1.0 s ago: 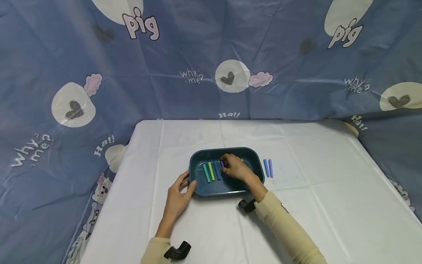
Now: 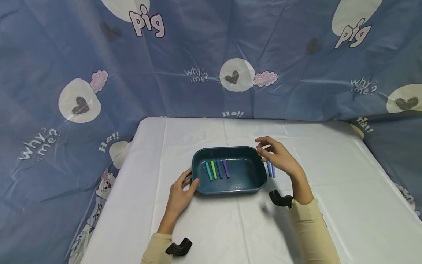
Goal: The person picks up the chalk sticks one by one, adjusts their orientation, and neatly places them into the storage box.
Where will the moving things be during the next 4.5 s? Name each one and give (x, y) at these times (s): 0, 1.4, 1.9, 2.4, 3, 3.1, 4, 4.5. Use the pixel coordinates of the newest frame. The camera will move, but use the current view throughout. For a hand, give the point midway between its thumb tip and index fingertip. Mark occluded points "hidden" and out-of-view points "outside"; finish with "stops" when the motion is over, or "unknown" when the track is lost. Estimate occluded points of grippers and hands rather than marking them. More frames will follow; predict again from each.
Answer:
lavender chalk stick: (274, 169) (273, 167) (273, 166) (273, 164) (273, 159) (272, 158) (265, 156) (260, 155)
right hand: (251, 146) (268, 163) (268, 161) (268, 160) (267, 154) (267, 153) (260, 150) (254, 150)

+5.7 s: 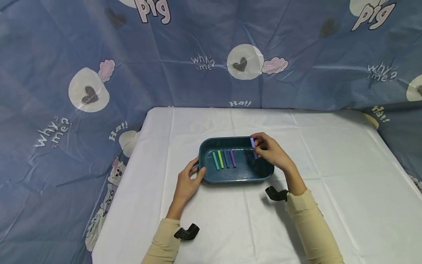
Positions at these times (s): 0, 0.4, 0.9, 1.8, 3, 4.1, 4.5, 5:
lavender chalk stick: (254, 148) (250, 149) (246, 149) (240, 156) (239, 157) stops
right hand: (248, 142) (244, 143) (240, 144) (234, 151) (233, 152) (240, 142) (249, 139) (263, 138)

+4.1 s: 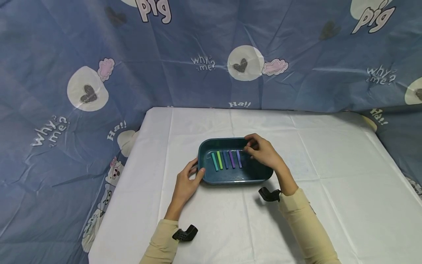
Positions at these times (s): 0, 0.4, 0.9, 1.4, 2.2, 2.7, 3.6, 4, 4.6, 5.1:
right hand: (240, 143) (249, 140) (263, 139) (272, 146) (273, 150) (270, 153) (269, 156) (269, 155) (270, 153) (271, 148)

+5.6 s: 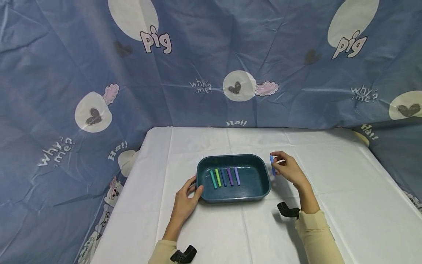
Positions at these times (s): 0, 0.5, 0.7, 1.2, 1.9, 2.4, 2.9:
light blue chalk stick: (273, 166) (269, 162) (266, 162) (258, 164) (251, 167) (246, 169) (245, 172)
right hand: (267, 159) (263, 156) (260, 156) (252, 157) (243, 161) (240, 164) (238, 166)

